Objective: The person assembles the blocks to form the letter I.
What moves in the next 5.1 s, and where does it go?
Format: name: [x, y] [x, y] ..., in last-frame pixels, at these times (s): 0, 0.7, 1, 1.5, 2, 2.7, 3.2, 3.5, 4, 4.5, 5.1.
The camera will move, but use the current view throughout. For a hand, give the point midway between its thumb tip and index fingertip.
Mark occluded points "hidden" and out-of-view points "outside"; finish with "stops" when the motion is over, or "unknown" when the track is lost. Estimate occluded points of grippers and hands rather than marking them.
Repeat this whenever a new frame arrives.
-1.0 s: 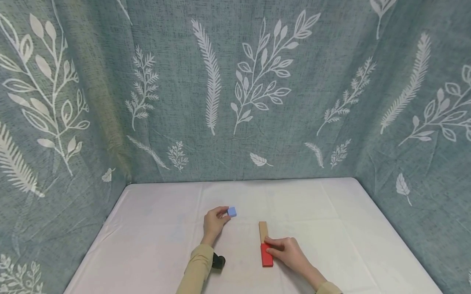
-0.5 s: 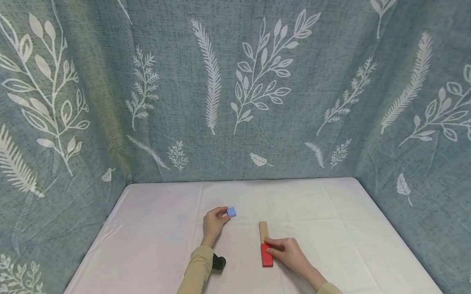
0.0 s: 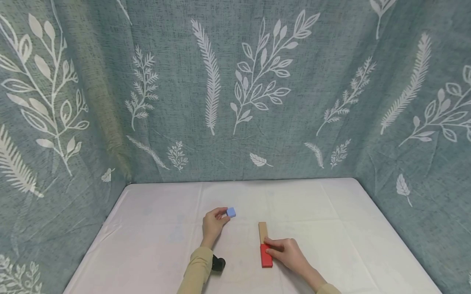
small blue cube block: [231, 212] [231, 212] [229, 210] [230, 201] [237, 196] [250, 190] [254, 195] [256, 199] [259, 204] [261, 211] [260, 213]
left hand: [220, 211] [219, 211] [218, 209] [219, 199] [225, 194] [236, 188] [242, 193] [244, 196] [247, 202] [249, 208] [249, 211]

